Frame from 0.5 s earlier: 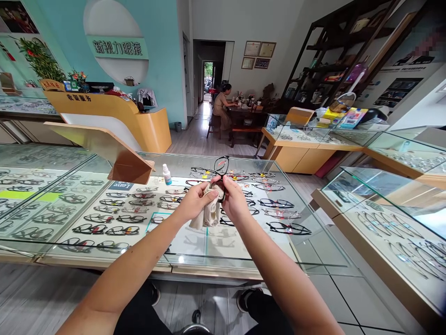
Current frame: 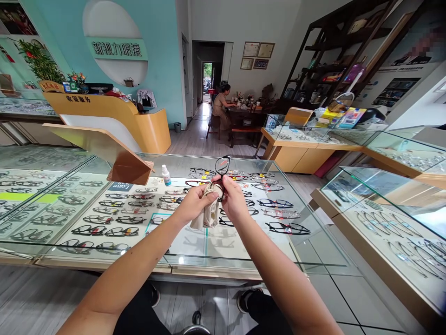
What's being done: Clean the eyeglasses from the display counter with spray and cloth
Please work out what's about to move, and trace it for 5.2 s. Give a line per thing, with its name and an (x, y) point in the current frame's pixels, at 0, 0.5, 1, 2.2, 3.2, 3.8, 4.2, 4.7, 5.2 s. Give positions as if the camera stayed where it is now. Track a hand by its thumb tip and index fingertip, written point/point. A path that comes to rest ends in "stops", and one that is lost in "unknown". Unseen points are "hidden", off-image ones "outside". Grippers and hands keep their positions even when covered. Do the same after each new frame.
black thick-framed eyeglasses: (221, 178) (218, 178) (212, 181) (216, 179) (214, 180) (213, 181) (228, 174) (231, 171) (221, 174)
beige cleaning cloth: (208, 208) (207, 210) (205, 210) (202, 214) (200, 217) (202, 215) (198, 201) (149, 198) (149, 197)
left hand: (222, 197)/(217, 195) (218, 190)/(221, 194) (219, 194)/(218, 185) (211, 184)/(217, 187) (213, 185)/(217, 189) (213, 184)/(215, 192) (198, 173)/(203, 186) (156, 174)/(164, 179) (163, 186)/(165, 180)
right hand: (223, 175)/(214, 180) (220, 176)/(211, 183) (213, 182)/(206, 190) unknown

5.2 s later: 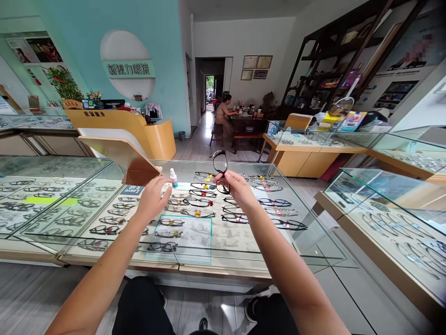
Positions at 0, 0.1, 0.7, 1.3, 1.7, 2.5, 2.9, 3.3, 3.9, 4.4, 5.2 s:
black thick-framed eyeglasses: (222, 172) (221, 168) (233, 150) (214, 126) (217, 123) (219, 126) stops
beige cleaning cloth: (162, 193) (162, 192) (158, 191) (150, 188) stops
left hand: (173, 186)/(174, 181) (185, 179)/(184, 166) (228, 159)/(221, 133) (209, 138)/(191, 116) (209, 136)/(188, 113) (209, 133)/(194, 121) (210, 135)/(192, 123) (213, 136)/(194, 124) (212, 135)/(194, 123) (209, 135)/(193, 123) (206, 136)/(193, 127)
right hand: (225, 171)/(217, 179) (223, 167)/(216, 178) (237, 141)/(233, 162) (227, 139)/(239, 114) (231, 134)/(246, 115) (232, 135)/(241, 123) (232, 137)/(240, 128) (232, 139)/(239, 133) (231, 139)/(238, 136) (230, 138)/(242, 130) (229, 137)/(241, 125)

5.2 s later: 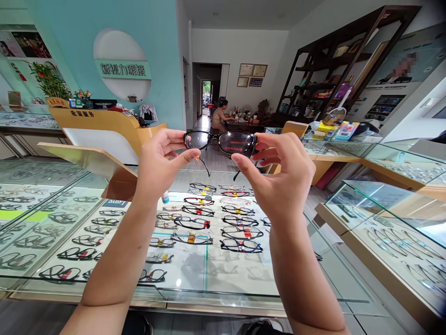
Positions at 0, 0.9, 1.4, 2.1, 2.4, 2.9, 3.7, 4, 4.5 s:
black thick-framed eyeglasses: (218, 141) (219, 141) (219, 138) (211, 138) (215, 145) (212, 139) (208, 139) (208, 137) (218, 145)
left hand: (203, 151)/(187, 137) (212, 153)/(186, 134) (210, 151)/(182, 122) (211, 148)/(172, 125) (212, 157)/(173, 134) (210, 151)/(174, 125) (206, 153)/(171, 125) (204, 157)/(175, 128) (216, 161)/(177, 133)
right hand: (235, 155)/(250, 139) (240, 154)/(248, 135) (244, 155)/(254, 131) (238, 156)/(246, 125) (240, 162)/(242, 127) (243, 166)/(243, 126) (233, 163)/(240, 127) (232, 162)/(246, 126) (269, 146)/(252, 139)

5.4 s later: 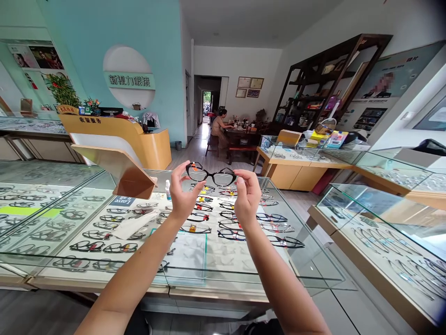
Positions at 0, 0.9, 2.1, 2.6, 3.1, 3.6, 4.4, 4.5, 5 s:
black thick-framed eyeglasses: (210, 175) (214, 183) (214, 182) (213, 183) (214, 182) (213, 187) (212, 190) (212, 190) (217, 186)
left hand: (206, 182)/(188, 165) (211, 191)/(194, 175) (210, 188)/(194, 174) (211, 191)/(194, 174) (210, 190)/(193, 173) (216, 194)/(203, 178) (216, 197)/(211, 182) (216, 197)/(211, 181) (211, 190)/(203, 178)

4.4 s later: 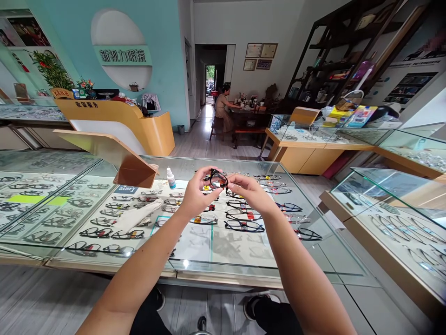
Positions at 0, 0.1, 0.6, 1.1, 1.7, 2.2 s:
left hand: (223, 188)/(217, 170) (223, 188)/(217, 170) (216, 180)/(207, 166) (219, 177)/(215, 180) (219, 178)/(213, 181) (221, 181)/(215, 183)
right hand: (227, 184)/(225, 189) (226, 184)/(224, 187) (226, 177)/(225, 180) (218, 186)/(213, 180) (220, 183)/(222, 191) (220, 185)/(223, 193)

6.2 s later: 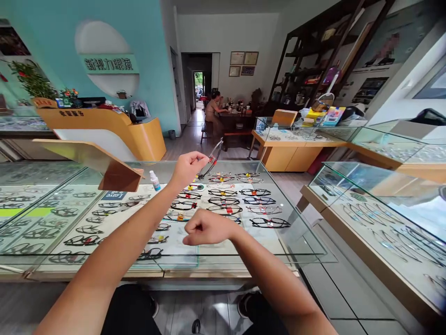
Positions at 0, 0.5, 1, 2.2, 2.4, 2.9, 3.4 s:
thin-framed eyeglasses with red temple tips: (212, 158) (185, 176) (185, 176) (190, 175) (191, 175) (192, 174) (198, 174)
left hand: (209, 160)/(208, 164) (183, 177)/(182, 180) (181, 175)/(181, 179) (187, 180)/(186, 182) (190, 182)/(188, 185) (186, 180)/(183, 182) (189, 184)/(184, 186)

